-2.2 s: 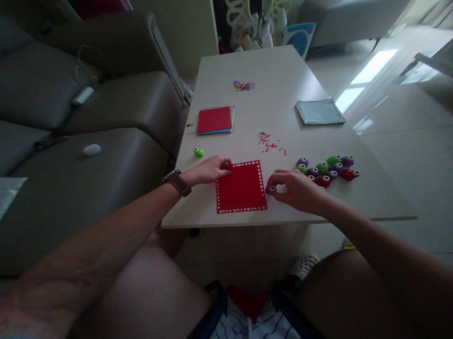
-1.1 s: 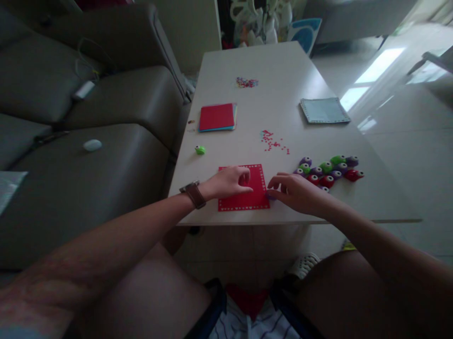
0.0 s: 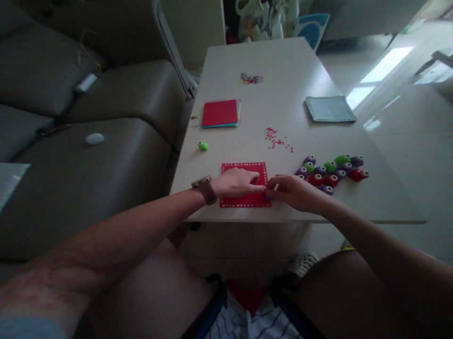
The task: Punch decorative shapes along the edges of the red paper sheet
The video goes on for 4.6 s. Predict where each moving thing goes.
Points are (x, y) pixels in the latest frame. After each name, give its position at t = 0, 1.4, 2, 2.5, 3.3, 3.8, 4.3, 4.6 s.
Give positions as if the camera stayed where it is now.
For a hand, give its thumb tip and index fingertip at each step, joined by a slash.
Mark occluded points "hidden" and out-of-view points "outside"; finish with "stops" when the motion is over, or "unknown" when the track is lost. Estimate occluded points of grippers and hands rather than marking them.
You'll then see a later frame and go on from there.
purple craft punch: (270, 194) (279, 189) (288, 188) (289, 188) (240, 161) (206, 154) stops
left hand: (269, 190)/(254, 189) (258, 199)/(250, 188) (255, 199)/(249, 187) (255, 198)/(248, 188) (244, 167)/(241, 163) (208, 159)/(206, 155) (229, 167)/(226, 160) (239, 185)/(240, 167)
right hand: (267, 192)/(267, 196) (280, 192)/(275, 189) (283, 193)/(276, 191) (288, 189)/(282, 182) (274, 181)/(268, 172) (277, 182)/(271, 180) (276, 186)/(271, 187) (277, 189)/(273, 190)

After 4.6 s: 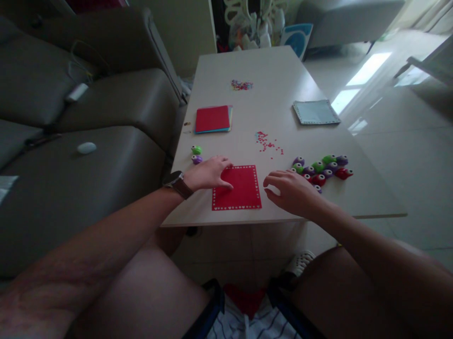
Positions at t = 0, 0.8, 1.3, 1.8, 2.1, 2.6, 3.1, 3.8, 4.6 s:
purple craft punch: hidden (293, 173) (293, 173) (293, 173) (293, 173) (292, 172) (293, 172) (272, 186) (268, 187)
left hand: (233, 188)/(233, 170) (232, 187)/(235, 167) (231, 186)/(235, 167) (232, 186)/(236, 168) (232, 186)/(235, 168) (233, 184)/(231, 168) (228, 182)/(227, 171) (228, 174)/(228, 168) (227, 174)/(229, 168)
right hand: (268, 190)/(265, 191) (271, 197)/(271, 202) (269, 199)/(270, 203) (268, 199)/(270, 203) (268, 199)/(269, 203) (294, 168)/(288, 170) (295, 173)/(289, 173) (275, 188)/(267, 185) (272, 190)/(264, 188)

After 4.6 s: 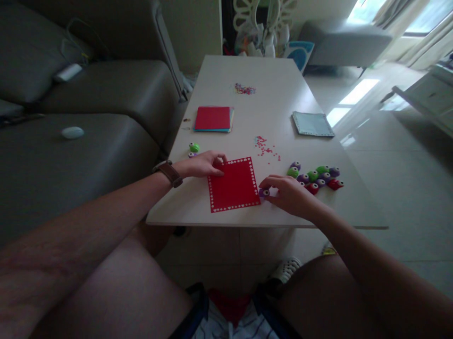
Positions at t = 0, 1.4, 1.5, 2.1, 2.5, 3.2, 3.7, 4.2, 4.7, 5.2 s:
purple craft punch: (264, 192) (264, 194) (264, 194) (264, 193) (265, 193) (260, 198) (260, 199) (257, 201) (274, 191) (282, 188)
left hand: (223, 175)/(226, 169) (224, 176)/(226, 168) (225, 176)/(226, 168) (225, 176)/(226, 168) (225, 176)/(226, 168) (228, 176)/(229, 163) (259, 193)/(246, 195) (261, 197)/(245, 194) (246, 199)/(244, 194) (244, 202)/(243, 194)
right hand: (268, 195)/(260, 192) (267, 197)/(259, 194) (268, 197)/(259, 195) (267, 195)/(260, 193) (267, 195)/(260, 193) (260, 195)/(259, 193) (259, 197)/(259, 199) (251, 196)/(260, 198) (273, 193)/(267, 190) (278, 192)/(270, 189)

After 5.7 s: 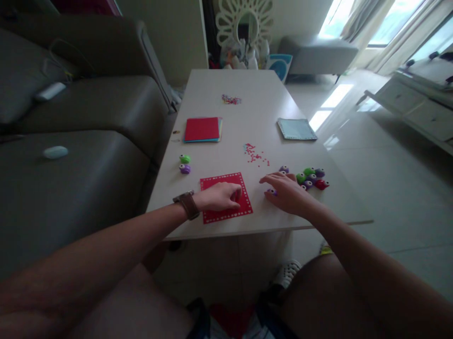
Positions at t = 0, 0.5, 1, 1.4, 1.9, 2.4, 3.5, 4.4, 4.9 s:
red paper sheet with punched border: (225, 198) (228, 197) (226, 170) (258, 156) (244, 156) (249, 153) (264, 170) (261, 188) (238, 151)
left hand: (238, 207)/(237, 201) (211, 193)/(212, 180) (218, 169)/(222, 154) (228, 168)/(227, 162) (221, 165)/(220, 173) (226, 163)/(223, 168) (242, 177)/(240, 176) (266, 209)/(259, 185) (231, 174)/(229, 158)
right hand: (268, 192)/(259, 185) (270, 195)/(263, 192) (272, 192)/(278, 173) (284, 173)/(281, 168) (275, 161)/(275, 164) (275, 175)/(276, 176) unknown

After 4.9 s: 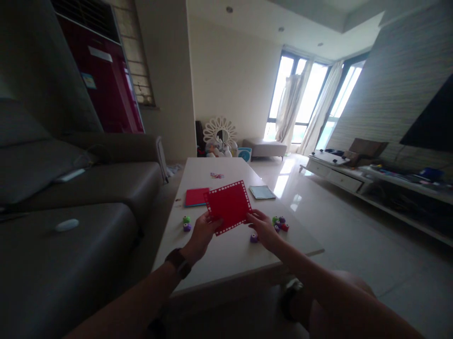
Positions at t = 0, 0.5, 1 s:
red paper sheet with punched border: (229, 207) (264, 192) (264, 189)
left hand: (227, 219)/(224, 212) (216, 294)/(232, 245) (215, 300)/(237, 257)
right hand: (246, 214)/(246, 215) (273, 194)/(277, 197) (273, 190)/(276, 191)

